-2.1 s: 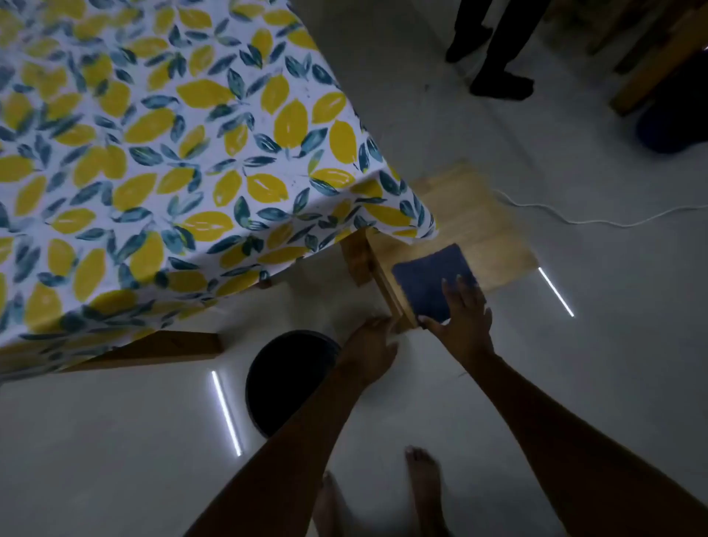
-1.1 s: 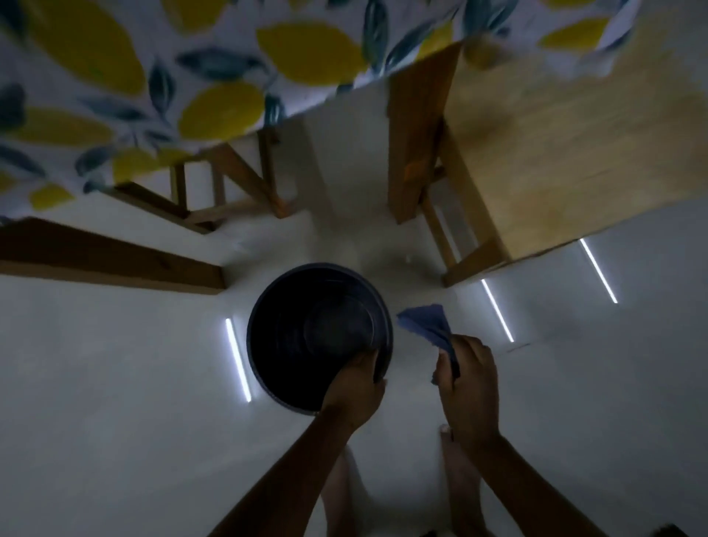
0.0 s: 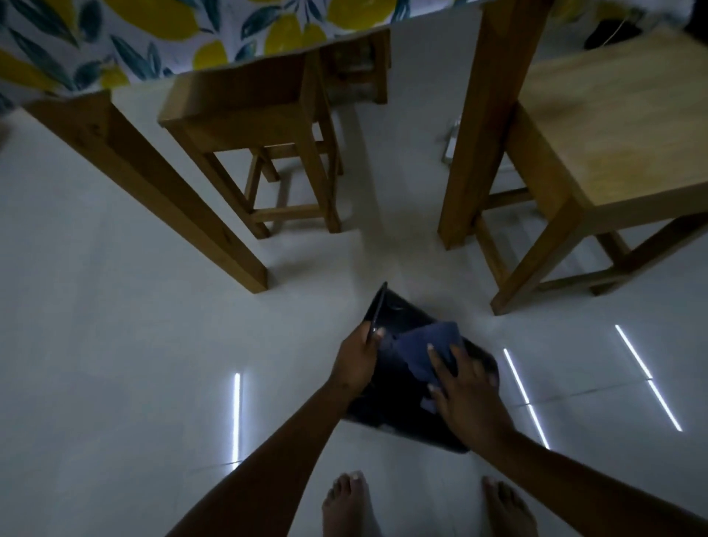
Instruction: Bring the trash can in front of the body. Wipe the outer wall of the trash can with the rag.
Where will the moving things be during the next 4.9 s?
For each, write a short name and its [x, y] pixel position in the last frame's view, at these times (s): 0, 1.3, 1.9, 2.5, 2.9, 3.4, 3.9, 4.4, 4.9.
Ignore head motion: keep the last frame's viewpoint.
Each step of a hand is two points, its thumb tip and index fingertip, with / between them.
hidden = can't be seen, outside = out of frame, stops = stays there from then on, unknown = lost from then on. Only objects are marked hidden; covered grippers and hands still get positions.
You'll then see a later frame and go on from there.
blue rag: [428, 354] [440, 339] [412, 347] [447, 355] [447, 357] [427, 352] [419, 345] [426, 330] [432, 343]
black plastic trash can: [412, 376] [415, 363] [410, 366] [411, 362] [411, 363] [411, 364] [410, 366] [414, 364] [414, 371]
left hand: [380, 327]/[383, 334] [376, 320]/[372, 327] [382, 306]/[374, 317] [371, 323]/[371, 326] [379, 309]/[379, 311] [377, 318]/[379, 316] [384, 307]/[380, 316] [374, 321]/[373, 327] [386, 307]/[385, 319]
right hand: [431, 384]/[435, 349] [447, 337]/[457, 313] [400, 376]/[394, 340] [423, 367]/[426, 337] [423, 374]/[422, 341] [396, 363]/[392, 331] [409, 354]/[404, 324] [429, 337]/[429, 310] [431, 355]/[435, 325]

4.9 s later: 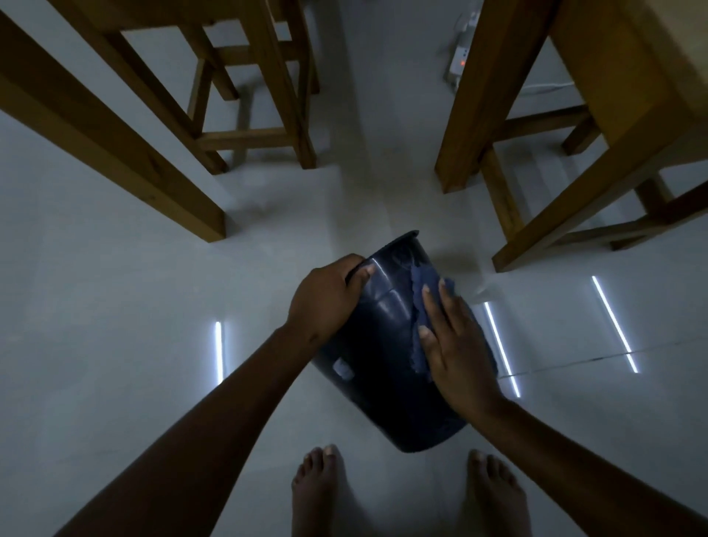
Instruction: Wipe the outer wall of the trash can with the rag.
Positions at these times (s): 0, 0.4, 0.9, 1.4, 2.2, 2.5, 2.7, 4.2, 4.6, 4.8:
blue rag: [426, 310] [428, 307] [430, 322] [425, 342] [433, 342] [425, 310] [414, 331] [454, 313] [450, 322] [422, 328]
black plastic trash can: [400, 343] [400, 342] [396, 347] [402, 341] [404, 343] [400, 344] [404, 344] [414, 337] stops
left hand: [367, 262]/[366, 278] [371, 257]/[367, 276] [359, 272]/[363, 269] [375, 259]/[377, 260] [375, 258]/[375, 271] [375, 259]/[377, 268] [380, 259]/[380, 267] [374, 274]/[361, 293] [386, 255]/[375, 275] [388, 254]/[376, 274]
right hand: [424, 325]/[430, 286] [430, 320]/[434, 282] [415, 345]/[422, 304] [395, 371]/[393, 326] [398, 368]/[396, 324] [422, 331]/[421, 294] [394, 350]/[384, 309] [435, 326]/[437, 289] [426, 340]/[426, 302] [394, 353]/[381, 315]

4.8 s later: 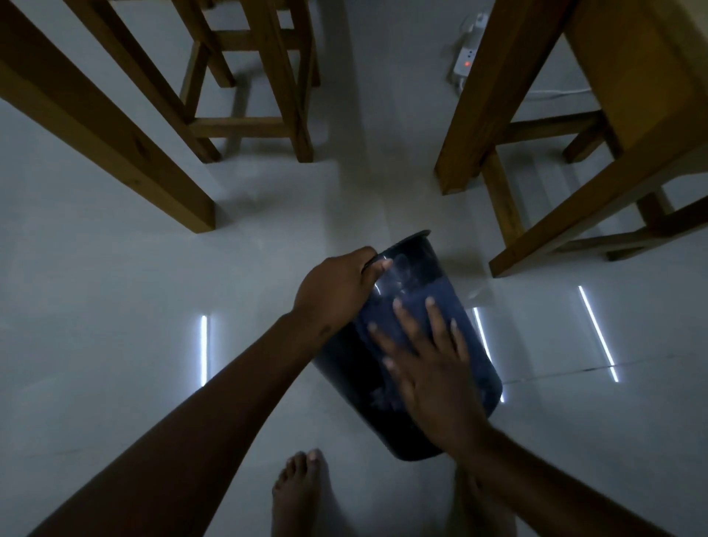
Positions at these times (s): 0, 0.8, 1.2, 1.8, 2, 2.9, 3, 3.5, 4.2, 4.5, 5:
blue rag: [418, 332] [423, 345] [421, 351] [443, 320] [427, 348] [445, 332] [445, 330] [440, 332] [427, 338] [426, 297] [451, 297]
black plastic trash can: [406, 347] [405, 345] [401, 345] [408, 338] [407, 337] [401, 336] [403, 336] [402, 337] [405, 336] [399, 337] [378, 304]
left hand: [386, 253]/[373, 274] [387, 255]/[383, 272] [380, 255]/[379, 270] [379, 254]/[373, 272] [384, 253]/[378, 266] [367, 267]/[361, 282] [369, 265]/[363, 279] [371, 265]/[365, 281] [384, 253]/[370, 270] [383, 259]/[372, 270] [386, 286]/[380, 278]
right hand: [387, 358]/[376, 317] [379, 392]/[365, 349] [383, 407]/[366, 357] [427, 336]/[428, 296] [392, 392]/[381, 351] [408, 354]/[407, 306] [407, 353]/[418, 300] [407, 347]/[415, 298] [391, 377]/[380, 333] [430, 309]/[421, 273] [470, 310]/[454, 279]

